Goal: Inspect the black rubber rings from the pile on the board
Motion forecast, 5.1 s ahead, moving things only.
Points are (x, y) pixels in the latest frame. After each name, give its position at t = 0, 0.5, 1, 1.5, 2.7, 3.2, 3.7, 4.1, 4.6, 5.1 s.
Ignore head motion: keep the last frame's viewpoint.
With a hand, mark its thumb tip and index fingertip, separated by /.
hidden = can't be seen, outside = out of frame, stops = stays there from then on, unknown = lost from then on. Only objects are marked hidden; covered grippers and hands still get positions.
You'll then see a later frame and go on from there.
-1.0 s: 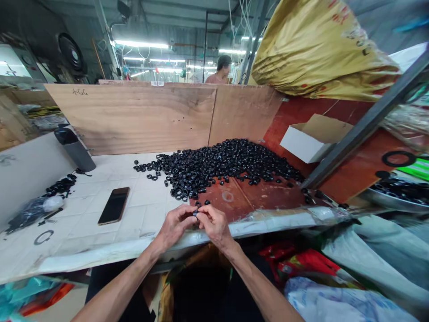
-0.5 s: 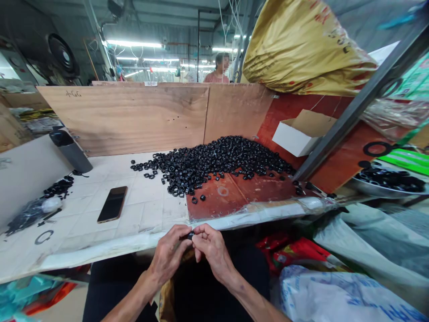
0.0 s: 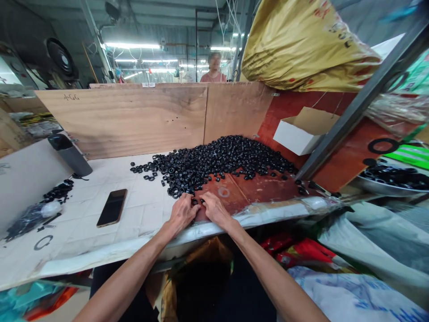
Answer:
left hand: (196, 205)/(195, 199) (203, 204)/(202, 198) (201, 203)/(203, 197) (204, 203)/(202, 199) (203, 203)/(203, 199) (203, 202)/(202, 197) (204, 203)/(203, 198) (203, 201)/(202, 198) (205, 204)/(205, 200) (204, 206)/(204, 201)
right hand: (206, 203)/(197, 198) (205, 200)/(203, 196) (205, 199)/(202, 198) (205, 201)/(201, 202) (206, 200)/(206, 206) (206, 201)/(203, 200) (205, 200)/(204, 200) (205, 201)/(204, 200) (206, 200)/(205, 202) (205, 199)/(206, 205)

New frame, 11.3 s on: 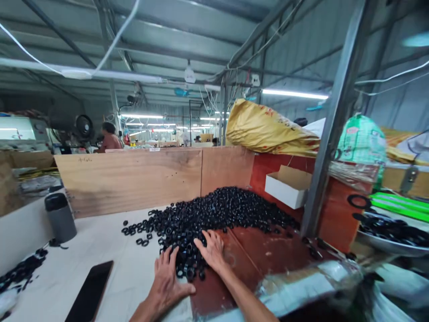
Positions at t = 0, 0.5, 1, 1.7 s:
right hand: (197, 241)/(202, 233) (197, 254)/(203, 237) (207, 254)/(207, 249) (223, 294)/(223, 291)

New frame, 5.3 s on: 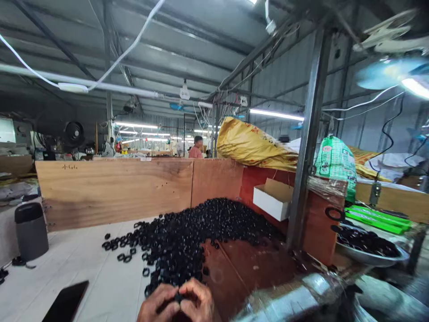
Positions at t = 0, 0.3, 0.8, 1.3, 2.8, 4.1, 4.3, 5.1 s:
right hand: (181, 296)/(180, 294) (188, 294)/(186, 289) (186, 294)/(185, 288) (186, 294)/(188, 299) (187, 294)/(184, 296) (187, 295)/(181, 294) (186, 296)/(180, 291) (187, 294)/(185, 300)

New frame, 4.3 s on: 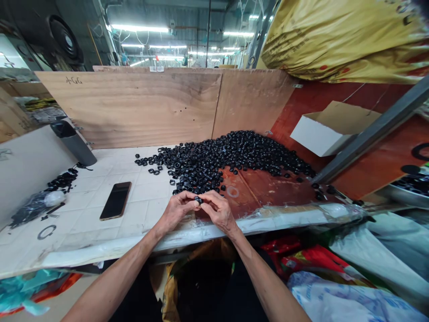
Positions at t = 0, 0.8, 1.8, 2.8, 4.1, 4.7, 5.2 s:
small black rubber ring: (199, 200) (199, 201) (200, 228) (200, 259) hidden hidden hidden
left hand: (199, 203)/(198, 199) (200, 204)/(200, 201) (199, 232)/(201, 227) (199, 265)/(201, 261) (198, 283)/(200, 267) (200, 203)/(202, 203) (202, 205)/(202, 197)
right hand: (203, 203)/(198, 199) (204, 201)/(202, 204) (205, 221)/(202, 233) (203, 263)/(204, 264) (203, 256)/(203, 256) (218, 199)/(215, 196) (211, 202)/(209, 196)

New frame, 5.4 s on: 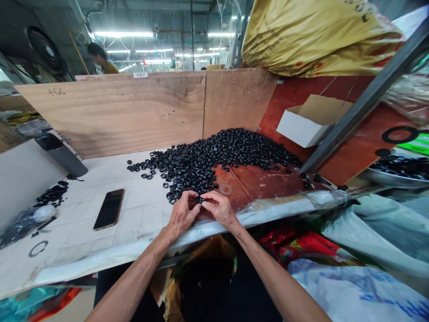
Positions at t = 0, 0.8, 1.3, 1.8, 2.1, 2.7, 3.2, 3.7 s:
small black rubber ring: (199, 199) (201, 201) (201, 203) (201, 205) (199, 201) (197, 224) hidden hidden
left hand: (199, 205)/(197, 197) (201, 206)/(204, 202) (199, 210)/(202, 204) (199, 209)/(201, 202) (200, 204)/(202, 200) (197, 228)/(200, 224) (197, 206)/(200, 199) (194, 202)/(197, 202)
right hand: (204, 203)/(201, 199) (206, 202)/(204, 199) (205, 204)/(203, 205) (203, 207)/(206, 211) (205, 202)/(204, 205) (201, 226)/(200, 226) (209, 200)/(206, 198) (204, 204)/(198, 198)

